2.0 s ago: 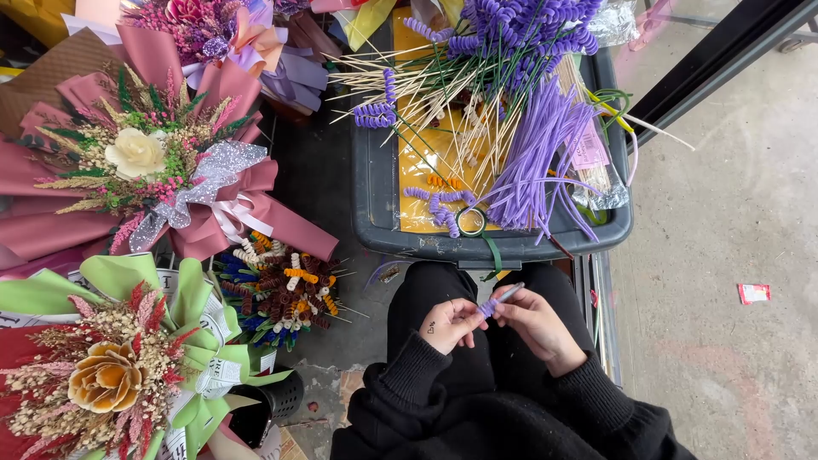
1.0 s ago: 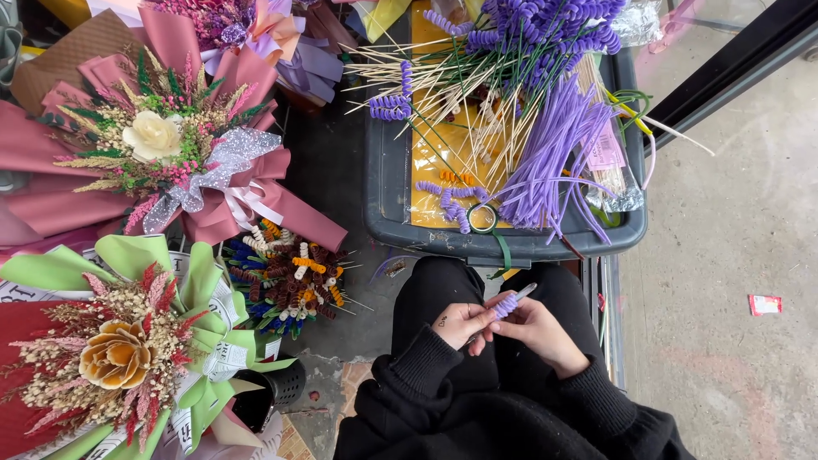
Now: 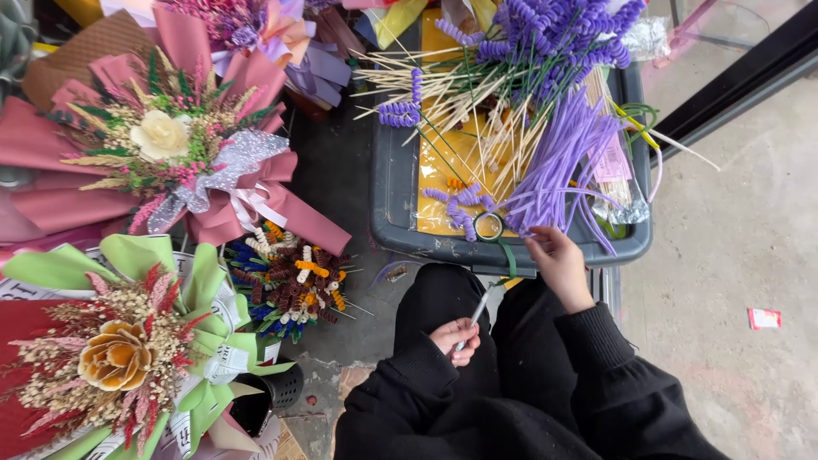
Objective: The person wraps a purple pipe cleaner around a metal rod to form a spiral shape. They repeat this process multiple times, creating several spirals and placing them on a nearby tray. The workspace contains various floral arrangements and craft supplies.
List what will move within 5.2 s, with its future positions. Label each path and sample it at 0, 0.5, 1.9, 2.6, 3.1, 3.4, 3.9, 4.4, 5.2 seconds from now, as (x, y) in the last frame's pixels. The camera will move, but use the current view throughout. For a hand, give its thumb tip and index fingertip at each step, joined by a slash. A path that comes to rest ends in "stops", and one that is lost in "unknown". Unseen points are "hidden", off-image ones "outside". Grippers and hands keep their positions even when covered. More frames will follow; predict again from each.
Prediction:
thin metal rod: (476, 316) (470, 313) (483, 294) (491, 297) (519, 339) (534, 384) (491, 302) (534, 358) (525, 323)
purple pipe cleaner: hidden (572, 199) (521, 306) (513, 321) (550, 358) (525, 316) (539, 334) (520, 337) (508, 333)
left hand: (476, 328)/(478, 330) (470, 321)/(478, 325) (482, 314)/(488, 318) (481, 312)/(491, 315) (503, 343)/(506, 361) (517, 378)/(501, 390) (480, 305)/(483, 321) (513, 355)/(503, 376) (503, 327)/(502, 348)
right hand: (527, 242)/(532, 230) (557, 210)/(556, 207) (524, 315)/(523, 312) (516, 322)/(510, 327) (509, 340)/(509, 342) (499, 347)/(510, 337) (499, 340)/(504, 344) (510, 340)/(510, 347) (510, 341)/(505, 346)

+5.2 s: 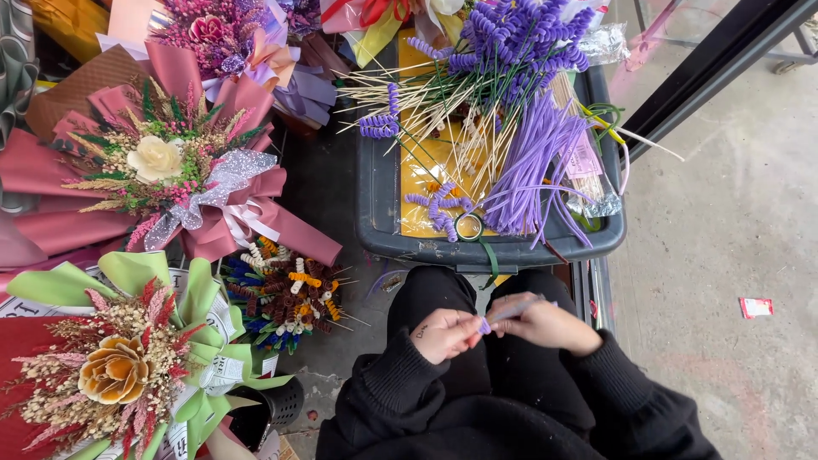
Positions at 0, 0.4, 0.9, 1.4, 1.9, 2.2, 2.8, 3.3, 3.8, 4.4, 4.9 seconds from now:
thin metal rod: (504, 314) (489, 322) (512, 333) (484, 296) (508, 343) (491, 315) (505, 342) (487, 298) (506, 330) (508, 309) (499, 307)
purple pipe cleaner: (487, 325) (511, 310) (492, 337) (482, 310) (491, 336) (481, 321) (489, 339) (479, 306) (494, 330) (494, 315) (498, 308)
left hand: (482, 319)/(482, 339) (481, 323)/(464, 344) (489, 332)/(476, 357) (464, 302)/(452, 325) (485, 339)/(466, 360) (474, 317)/(459, 339) (479, 336)/(460, 358) (465, 304)/(452, 328) (482, 328)/(463, 351) (482, 314)/(468, 342) (485, 308)/(471, 329)
right hand: (488, 331)/(484, 336) (493, 315)/(498, 311) (489, 326)/(491, 334) (497, 323)/(508, 327) (490, 299)/(499, 302) (504, 314)/(517, 319) (496, 304)/(500, 308) (500, 331)/(503, 332) (502, 295)/(511, 294) (505, 314)/(506, 321) (510, 301)/(522, 300)

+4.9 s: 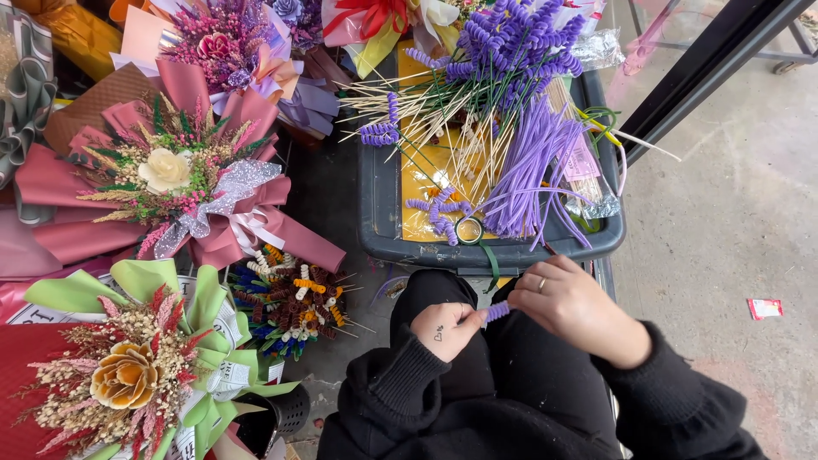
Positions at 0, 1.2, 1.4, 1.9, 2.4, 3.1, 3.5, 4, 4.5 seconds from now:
thin metal rod: (498, 310) (518, 314) (514, 320) (538, 356) (533, 357) (513, 325) (509, 308) (495, 313) (496, 314)
purple pipe cleaner: (497, 310) (516, 326) (515, 327) (523, 360) (517, 358) (501, 333) (505, 313) (497, 307) (500, 305)
left hand: (485, 311)/(471, 333) (504, 327)/(502, 356) (503, 325)/(518, 344) (519, 356)/(510, 376) (517, 353)/(500, 380) (498, 328)/(501, 352) (499, 310)/(508, 332) (480, 301)/(513, 319) (482, 301)/(521, 321)
right hand: (507, 303)/(519, 302) (525, 316)/(512, 308) (518, 326)/(511, 319) (516, 368)/(513, 360) (511, 367)/(502, 354) (499, 340)/(491, 337) (505, 313)/(500, 315) (500, 331)/(494, 302) (492, 325)/(484, 303)

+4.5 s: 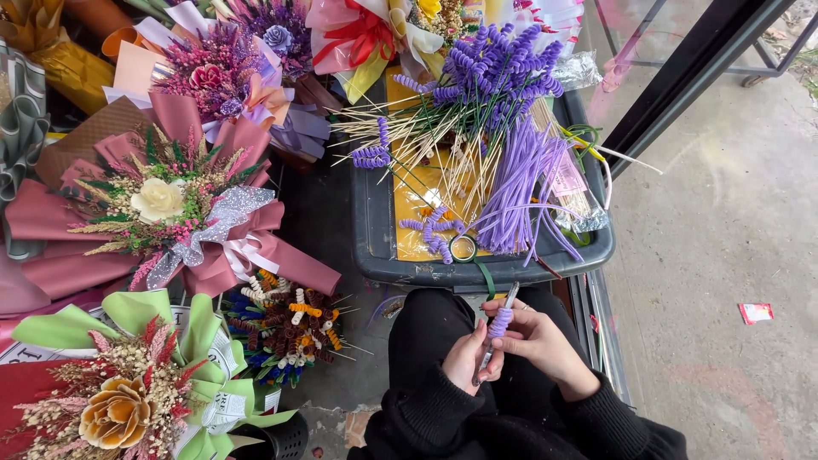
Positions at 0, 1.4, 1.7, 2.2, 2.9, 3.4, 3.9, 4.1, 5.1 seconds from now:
thin metal rod: (496, 331) (455, 319) (455, 320) (456, 320) (469, 282) (477, 289) (504, 326) (528, 371) (515, 350)
purple pipe cleaner: (500, 322) (464, 254) stops
purple pipe cleaner: hidden (546, 205) (539, 214) (549, 197) (504, 308) (493, 321) (531, 331) (526, 305) (512, 304)
left hand: (481, 318)/(521, 336) (461, 328)/(465, 332) (457, 336)/(466, 329) (455, 325)/(474, 331) (460, 299)/(469, 306) (463, 303)/(469, 318) (485, 330)/(481, 353) (506, 361)/(489, 382) (496, 347)/(483, 372)
right hand: (493, 342)/(483, 320) (559, 220)/(550, 220) (533, 247)/(529, 237) (560, 198)/(561, 190) (499, 309)/(497, 313) (493, 321)/(492, 331) (499, 342)/(489, 343) (504, 343)/(505, 344) (505, 314)/(505, 315)

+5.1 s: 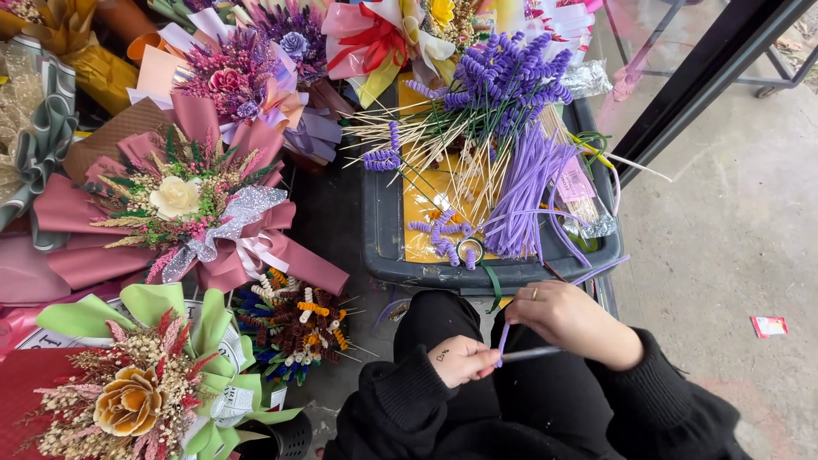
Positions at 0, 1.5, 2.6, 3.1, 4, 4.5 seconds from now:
thin metal rod: (520, 355) (534, 364) (502, 322) (525, 351) (515, 347) (512, 321)
purple pipe cleaner: (518, 309) (513, 360) (496, 330) (509, 351) (502, 348) (499, 330)
left hand: (501, 352)/(488, 377) (511, 362)/(498, 384) (480, 325)/(469, 353) (501, 350)/(481, 373) (489, 348)/(466, 373) (486, 329)/(476, 357)
right hand: (510, 318)/(511, 320) (509, 348)/(508, 349) (521, 336)/(522, 335) (512, 325)/(512, 328) (513, 317)/(510, 320) (505, 333)/(498, 334)

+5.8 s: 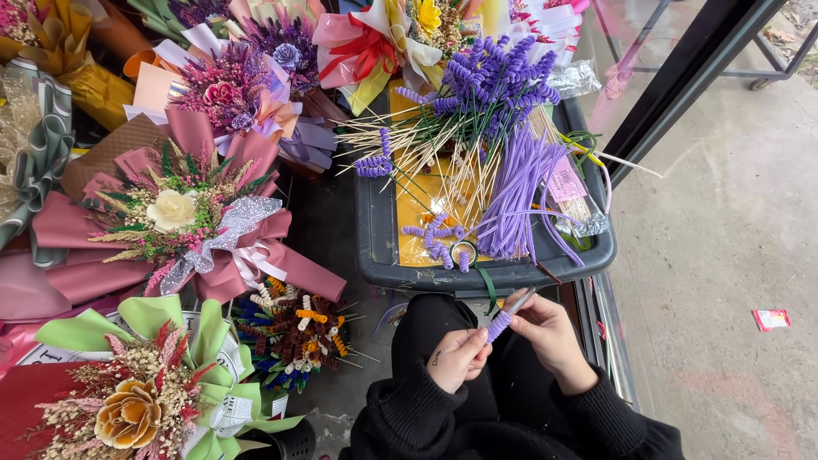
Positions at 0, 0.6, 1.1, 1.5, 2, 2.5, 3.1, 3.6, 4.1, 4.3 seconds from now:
thin metal rod: (505, 317) (508, 329) (519, 350) (518, 356) (498, 323) (476, 327) (462, 352) (457, 341) stops
purple pipe cleaner: (498, 325) (502, 335) (504, 360) (503, 366) (495, 328) (478, 311) (444, 234) stops
left hand: (486, 329)/(481, 357) (491, 334)/(483, 367) (502, 357)/(502, 382) (503, 361)/(508, 383) (484, 330)/(495, 356) (457, 319)/(482, 350) (464, 356)/(470, 364) stops
right hand: (508, 320)/(509, 314) (513, 330)/(503, 325) (502, 368)/(493, 357) (502, 374)/(494, 365) (491, 346)/(483, 323) (471, 327)/(467, 320) (462, 254)/(476, 233) (563, 251)/(574, 252) (553, 266)/(566, 255) (555, 256)/(562, 258)

